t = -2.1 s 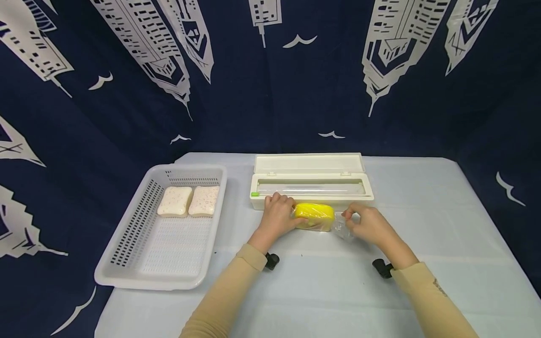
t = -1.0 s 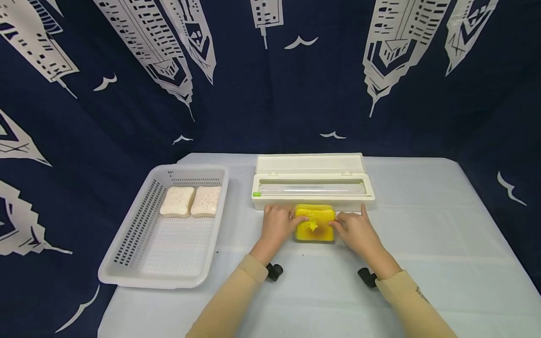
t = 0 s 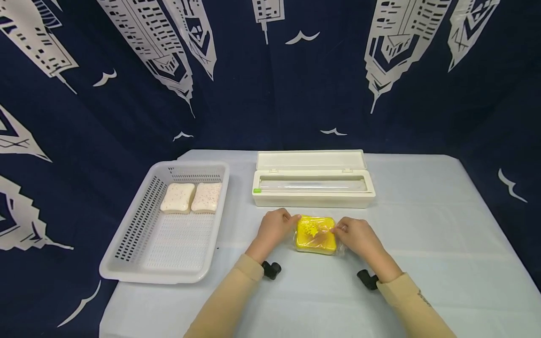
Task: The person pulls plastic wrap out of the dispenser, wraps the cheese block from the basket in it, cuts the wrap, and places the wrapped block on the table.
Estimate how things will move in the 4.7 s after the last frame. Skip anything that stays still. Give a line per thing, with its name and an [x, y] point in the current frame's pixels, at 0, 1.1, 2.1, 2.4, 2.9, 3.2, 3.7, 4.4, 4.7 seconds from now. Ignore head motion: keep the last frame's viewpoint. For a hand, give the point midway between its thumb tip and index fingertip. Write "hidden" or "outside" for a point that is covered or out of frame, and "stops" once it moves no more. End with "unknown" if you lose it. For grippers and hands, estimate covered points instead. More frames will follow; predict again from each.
left hand: [301, 220] [290, 226] [324, 239] [333, 251] [310, 231] [296, 226] [292, 226] [304, 223] [309, 227]
right hand: [340, 232] [351, 233] [344, 230] [345, 231] [348, 229] [345, 225] [321, 239] [339, 219] [332, 227]

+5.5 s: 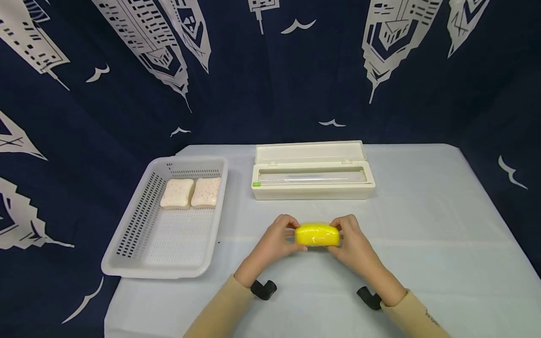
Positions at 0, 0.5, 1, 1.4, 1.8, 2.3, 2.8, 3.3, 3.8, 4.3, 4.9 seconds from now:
yellow cheese block in plastic wrap: [318, 235] [318, 252] [317, 253] [318, 253] [331, 247] [372, 228] [414, 210] [408, 210] [414, 206] stops
left hand: [309, 239] [307, 263] [306, 253] [308, 254] [315, 247] [294, 235] [284, 238] [280, 238] [277, 218] [268, 183] [270, 179]
right hand: [336, 237] [334, 265] [335, 254] [333, 255] [348, 247] unknown

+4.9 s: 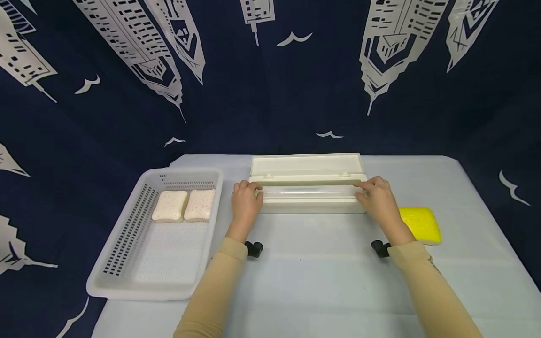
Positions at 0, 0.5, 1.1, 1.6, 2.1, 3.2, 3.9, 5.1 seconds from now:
clear plastic wrap sheet: [308, 192] [309, 193] [309, 192] [308, 192] [309, 185] [313, 156] [314, 159] [315, 251]
left hand: [267, 191] [266, 187] [265, 183] [266, 184] [262, 174] [251, 127] [242, 135] [258, 290]
right hand: [362, 190] [366, 183] [367, 182] [364, 186] [367, 175] [393, 121] [408, 131] [401, 286]

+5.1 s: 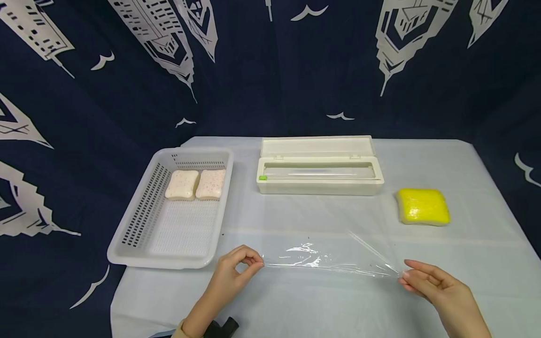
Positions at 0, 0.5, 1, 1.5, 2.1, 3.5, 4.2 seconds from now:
left hand: [269, 265] [270, 278] [269, 276] [269, 278] [268, 276] [202, 193] [214, 178]
right hand: [410, 266] [391, 280] [392, 284] [394, 288] [386, 286] [383, 281] [382, 284]

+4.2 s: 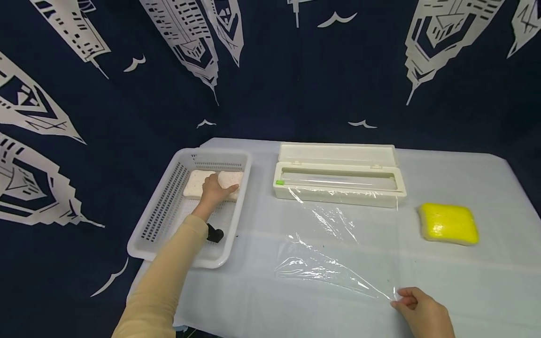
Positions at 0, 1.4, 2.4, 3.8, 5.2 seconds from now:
pinkish speckled white cheese block: [229, 184] [248, 175] [340, 246] [334, 241] [334, 241]
left hand: [232, 180] [246, 180] [339, 243] [295, 277] [297, 256]
right hand: [402, 299] [404, 296] [404, 297] [393, 294] [392, 278]

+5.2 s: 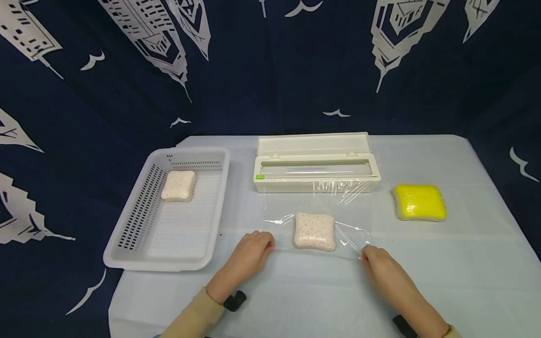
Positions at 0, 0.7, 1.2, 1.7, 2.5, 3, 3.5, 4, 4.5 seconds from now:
pinkish speckled white cheese block: [314, 231] [314, 231] [314, 231] [314, 231] [314, 231] [315, 228] [316, 213] [315, 198] [314, 193]
clear plastic wrap sheet: [317, 223] [316, 220] [316, 220] [316, 220] [317, 219] [316, 218] [316, 206] [315, 195] [314, 191]
left hand: [279, 248] [278, 238] [279, 235] [269, 232] [302, 247] [300, 243] [304, 216] [307, 194] [306, 189]
right hand: [369, 260] [362, 240] [361, 234] [371, 231] [341, 251] [343, 242] [340, 216] [337, 194] [336, 189]

